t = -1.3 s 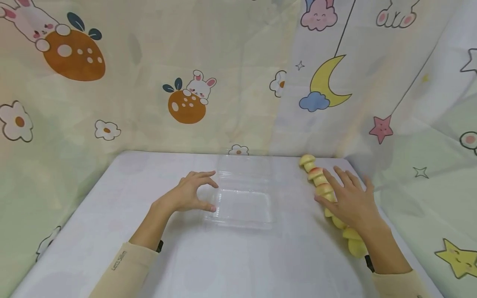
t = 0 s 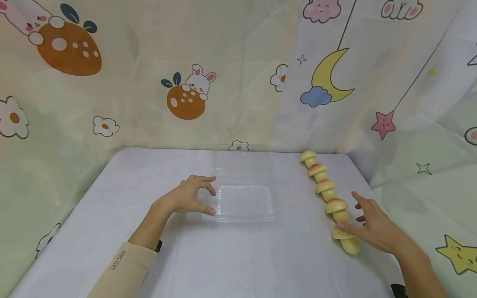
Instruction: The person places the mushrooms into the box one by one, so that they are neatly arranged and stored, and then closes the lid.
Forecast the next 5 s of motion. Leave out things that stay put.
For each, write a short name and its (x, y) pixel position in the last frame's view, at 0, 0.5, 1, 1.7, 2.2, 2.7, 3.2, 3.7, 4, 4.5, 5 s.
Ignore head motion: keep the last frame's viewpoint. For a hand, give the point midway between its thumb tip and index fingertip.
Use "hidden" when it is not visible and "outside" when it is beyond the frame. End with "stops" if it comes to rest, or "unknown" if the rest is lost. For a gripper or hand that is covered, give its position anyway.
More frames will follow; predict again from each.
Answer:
yellow toy mushroom with red-tinted cap: (347, 238) (347, 238) (347, 236) (344, 234) (340, 230) (334, 218) (326, 209) (314, 197) (306, 192) (300, 180) (291, 173)
left hand: (215, 207) (216, 202) (218, 200) stops
right hand: (350, 209) (348, 222) (349, 231) (345, 232) (342, 228) (337, 216) (329, 207) (317, 196) (310, 190) (303, 177) (294, 170)

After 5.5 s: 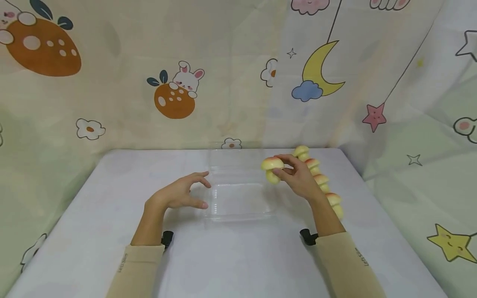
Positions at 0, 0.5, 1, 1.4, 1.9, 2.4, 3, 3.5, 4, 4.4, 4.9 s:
yellow toy mushroom with red-tinted cap: (273, 169) (262, 164) (254, 164) (248, 165) (237, 170) (231, 177) (227, 185) (227, 186) (223, 187) stops
right hand: (276, 164) (265, 160) (257, 161) (250, 162) (239, 168) (232, 174) (226, 183) (225, 184) (223, 184) (223, 184) (227, 183)

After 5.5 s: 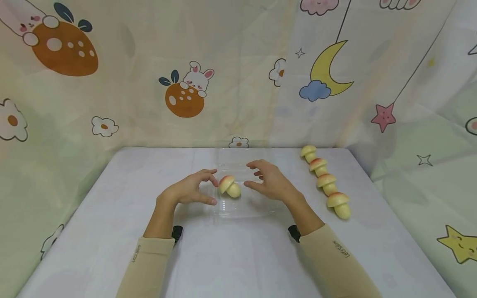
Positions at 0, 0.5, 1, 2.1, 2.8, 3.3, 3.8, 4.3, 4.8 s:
right hand: (248, 176) (262, 174) (275, 172) (309, 176) (325, 187) (332, 190) (339, 192) (342, 195) (339, 198)

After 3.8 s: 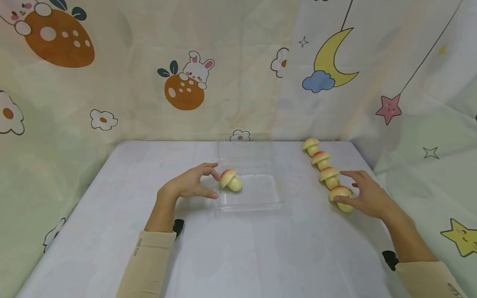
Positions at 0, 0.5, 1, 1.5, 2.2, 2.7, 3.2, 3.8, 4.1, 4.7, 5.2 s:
yellow toy mushroom with red-tinted cap: (342, 199) (342, 199) (342, 199) (342, 198) (341, 196) (337, 190) (330, 184) (319, 180) (315, 179) (303, 170) (291, 168)
right hand: (342, 187) (345, 189) (342, 192) (341, 195) (342, 192) (339, 186) (333, 180) (321, 177) (317, 175) (305, 166) (293, 163)

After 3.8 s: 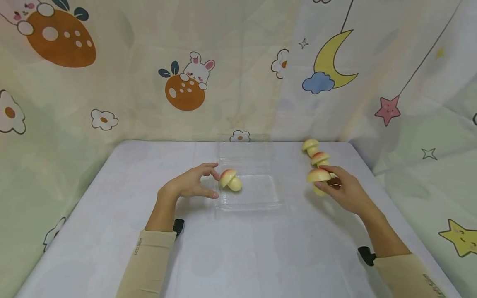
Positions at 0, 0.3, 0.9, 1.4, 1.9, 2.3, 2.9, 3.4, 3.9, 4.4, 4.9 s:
yellow toy mushroom with red-tinted cap: (319, 180) (315, 179) (303, 170) (291, 168) (278, 169) (269, 167) (259, 169) (252, 172) (248, 175) stops
right hand: (321, 177) (317, 176) (305, 167) (293, 164) (278, 165) (269, 165) (258, 165) (251, 169) (247, 173) stops

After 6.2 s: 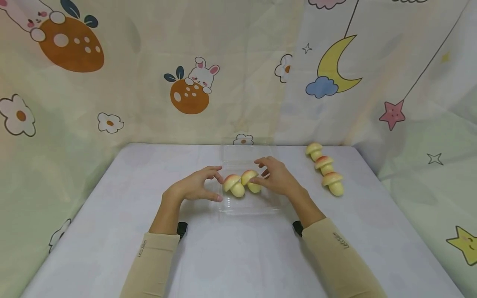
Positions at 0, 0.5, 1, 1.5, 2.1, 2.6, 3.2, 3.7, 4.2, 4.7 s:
right hand: (254, 172) (263, 171) (267, 170) (275, 171) (291, 173) (302, 175) (319, 174) (328, 177) (332, 180) (332, 182)

